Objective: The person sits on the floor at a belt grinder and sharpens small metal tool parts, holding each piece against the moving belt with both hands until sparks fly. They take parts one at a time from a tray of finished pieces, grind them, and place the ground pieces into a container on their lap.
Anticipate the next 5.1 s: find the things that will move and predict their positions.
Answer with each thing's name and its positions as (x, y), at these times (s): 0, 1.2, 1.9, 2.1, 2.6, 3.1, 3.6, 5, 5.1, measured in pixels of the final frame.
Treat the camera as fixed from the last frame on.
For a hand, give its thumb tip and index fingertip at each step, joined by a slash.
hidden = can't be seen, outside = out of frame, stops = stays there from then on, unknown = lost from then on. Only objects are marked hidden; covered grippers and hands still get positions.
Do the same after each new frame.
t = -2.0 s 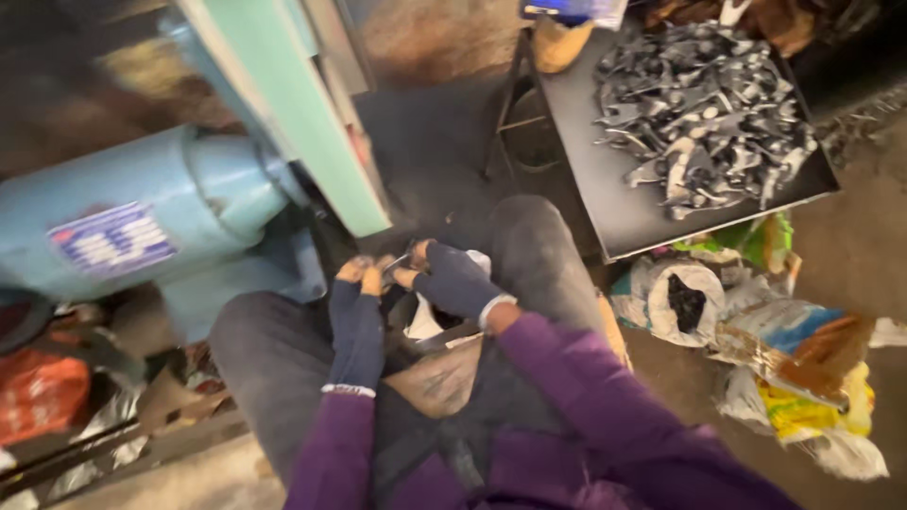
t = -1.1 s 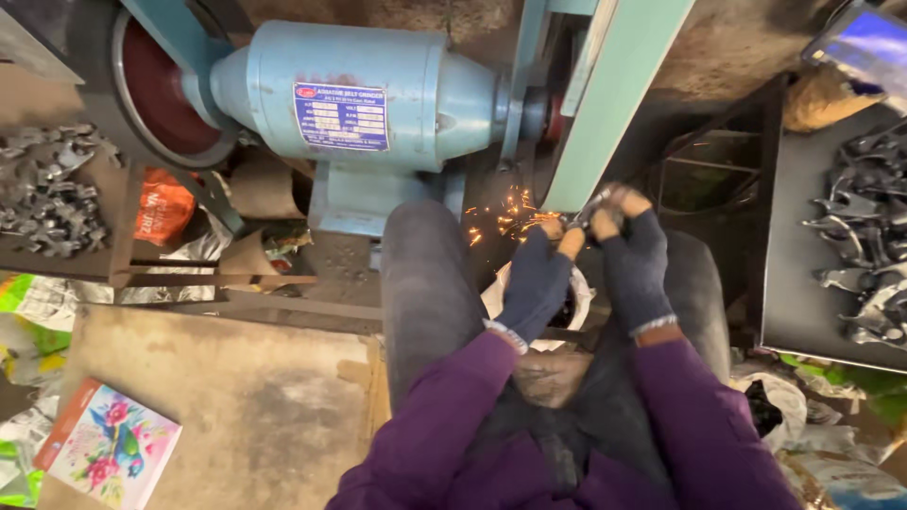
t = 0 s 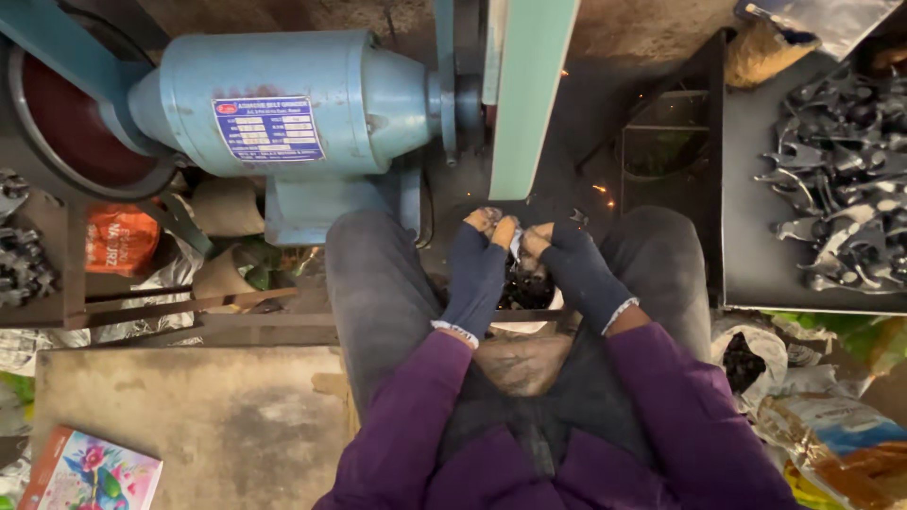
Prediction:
small forked metal part: (516, 241) (523, 208) (486, 210) (504, 226) (509, 219) (514, 248) (505, 211) hidden hidden
small forked metal part: hidden hidden hidden hidden hidden hidden hidden (511, 241) (484, 269)
left hand: (506, 220)/(506, 219) (507, 211)/(513, 215) (471, 216)/(481, 216) (489, 229)/(492, 229) (490, 227)/(503, 225) (502, 237)/(516, 243) (486, 215)/(511, 217) (498, 226)/(503, 222) (469, 235)/(483, 239)
right hand: (527, 238)/(521, 246) (528, 222)/(523, 223) (488, 218)/(492, 213) (506, 247)/(503, 217) (501, 230)/(488, 216) (497, 279)/(502, 225) (496, 222)/(493, 216) (522, 263)/(525, 261) (491, 287)/(498, 260)

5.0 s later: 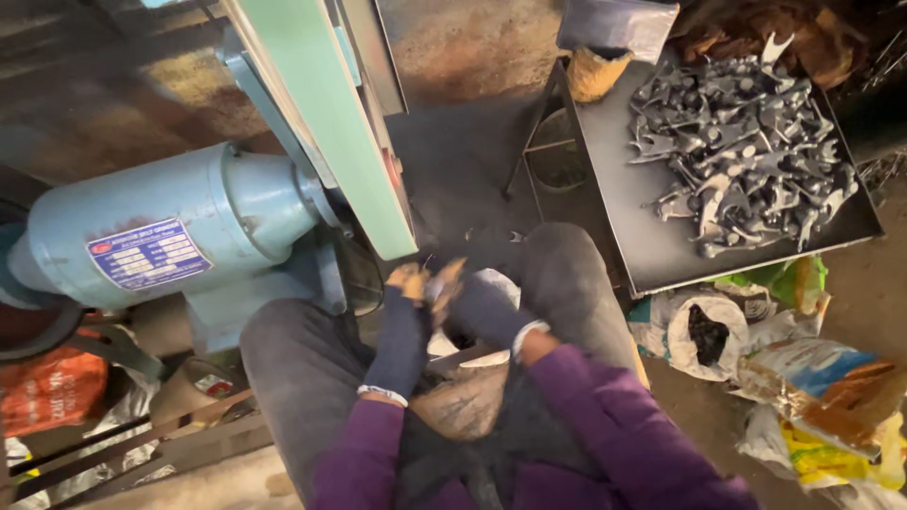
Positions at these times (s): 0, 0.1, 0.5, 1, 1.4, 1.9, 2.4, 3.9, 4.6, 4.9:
small forked metal part: (431, 288) (413, 321) (426, 263) (437, 239) (413, 256) (403, 266) (440, 249) (385, 262) (423, 279) (418, 272)
left hand: (411, 278)/(417, 272) (391, 293)/(406, 293) (409, 267)/(420, 260) (440, 275)/(444, 264) (398, 266)/(400, 257) (388, 281)/(397, 272) (430, 249)/(446, 267) (376, 269)/(376, 266) (427, 292)/(434, 289) (408, 280)/(420, 273)
right hand: (448, 305)/(451, 302) (421, 337)/(423, 309) (431, 276)/(421, 281) (444, 234)/(441, 210) (414, 266)/(422, 264) (402, 274)/(402, 265) (452, 256)/(448, 267) (391, 269)/(398, 270) (415, 316)/(405, 273) (410, 295)/(397, 274)

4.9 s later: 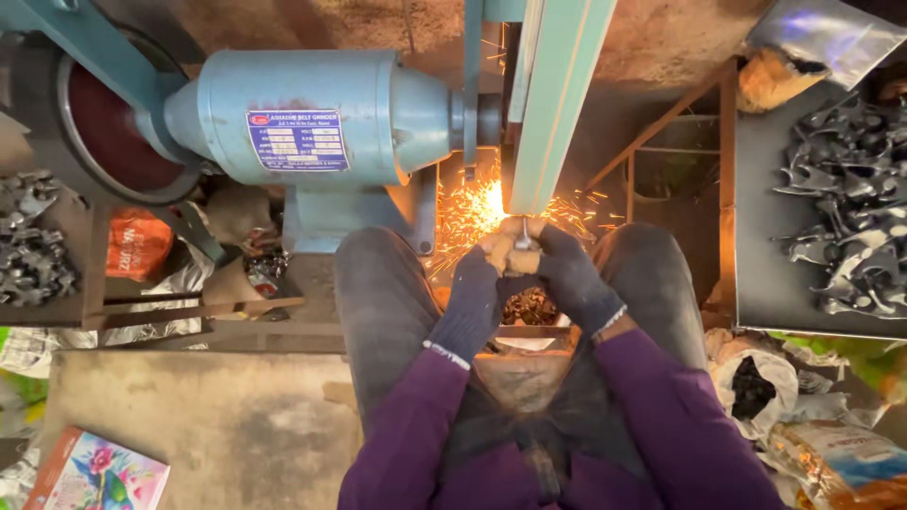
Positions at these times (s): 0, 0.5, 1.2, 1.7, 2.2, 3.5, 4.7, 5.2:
small forked metal part: hidden hidden hidden hidden hidden (528, 245) (521, 221) (512, 232)
left hand: (506, 243)/(519, 240) (511, 250)/(522, 253) (506, 246)/(531, 253) (516, 242)/(514, 242) (517, 247)/(514, 244) (516, 249)/(509, 223) (504, 222)/(503, 218) (484, 232)/(494, 229)
right hand: (515, 258)/(504, 233) (516, 291)/(528, 232) (524, 256)/(511, 235) (539, 244)/(534, 230) (542, 245)/(543, 234) (529, 257)/(522, 269) (522, 231)/(526, 229) (511, 232)/(520, 229)

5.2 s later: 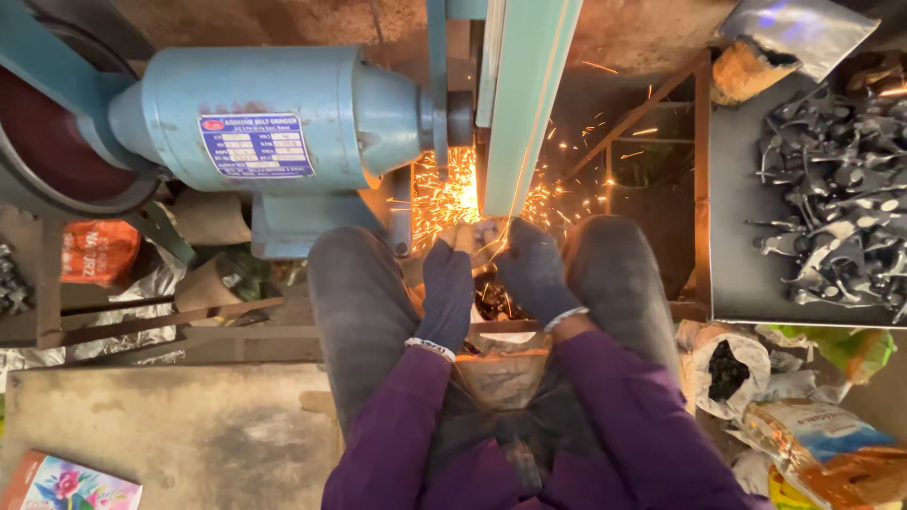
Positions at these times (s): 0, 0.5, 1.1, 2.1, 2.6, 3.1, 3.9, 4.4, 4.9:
small forked metal part: (488, 231) (524, 224) (501, 225) (468, 218) (500, 241) (498, 233) (499, 236) (503, 248) (500, 230)
left hand: (460, 231)/(470, 228) (520, 221)/(530, 232) (497, 225)/(502, 226) (457, 224)/(456, 219) (493, 252)/(497, 253) (476, 234)/(494, 235) (480, 233)/(508, 239) (489, 236)/(504, 243) (487, 234)/(483, 225)
right hand: (486, 232)/(496, 229) (533, 234)/(524, 248) (509, 232)/(502, 233) (476, 229)/(481, 232) (499, 276)/(501, 234) (488, 246)/(480, 225) (492, 246)/(477, 230) (500, 265)/(492, 238) (499, 240)/(494, 229)

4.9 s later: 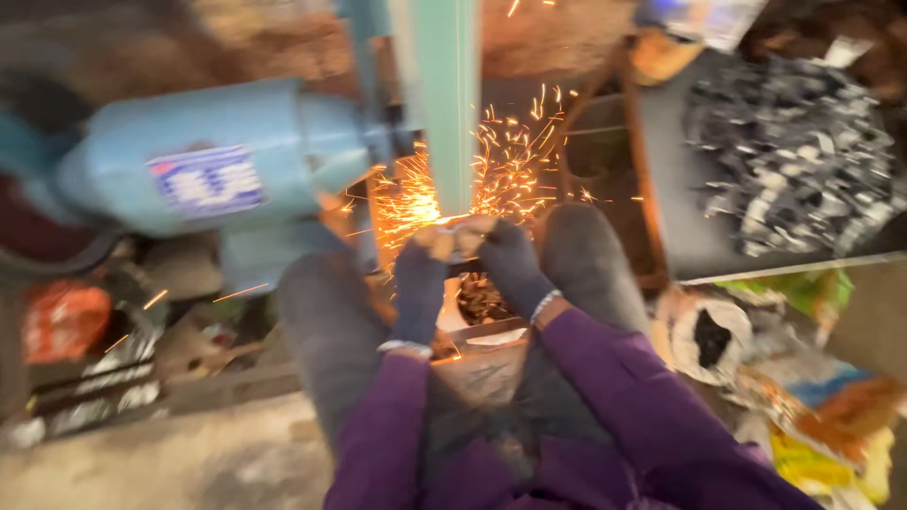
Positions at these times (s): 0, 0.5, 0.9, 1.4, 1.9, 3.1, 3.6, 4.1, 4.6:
small forked metal part: hidden hidden (443, 284) (478, 225) (483, 211) (474, 250) (452, 226) (480, 224) (454, 225)
left hand: (449, 236)/(445, 229) (511, 270)/(497, 256) (423, 265)/(435, 266) (466, 229)/(473, 226) (475, 231)/(472, 220) (463, 233)/(466, 230) (446, 229)/(445, 226) (463, 232)/(466, 224) (458, 229)/(451, 219)
right hand: (461, 240)/(455, 230) (685, 152)/(684, 142) (452, 308)/(457, 283) (481, 239)/(477, 239) (492, 219)/(492, 207) (485, 248)/(480, 252) (456, 251)/(446, 252) (500, 204)/(498, 199) (459, 265)/(456, 254)

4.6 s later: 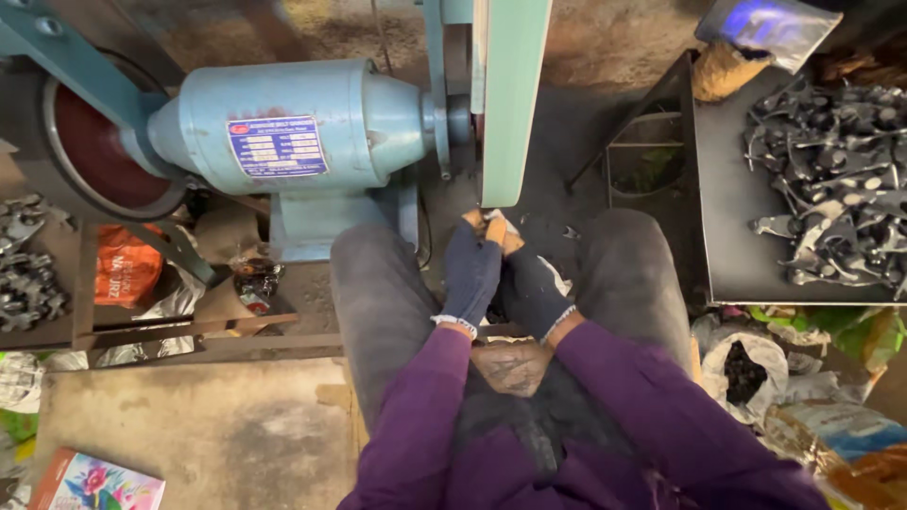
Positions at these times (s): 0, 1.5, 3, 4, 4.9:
small forked metal part: (495, 218) (503, 238) (502, 232) (498, 228) hidden
left hand: (499, 222)/(493, 213) (504, 256)/(497, 251) (485, 238)/(513, 239) (485, 233)/(485, 231) (482, 241)/(489, 239)
right hand: (495, 258)/(493, 248) (506, 275)/(506, 223) (498, 243)/(486, 226) (503, 234)/(498, 224) (510, 273)/(509, 248)

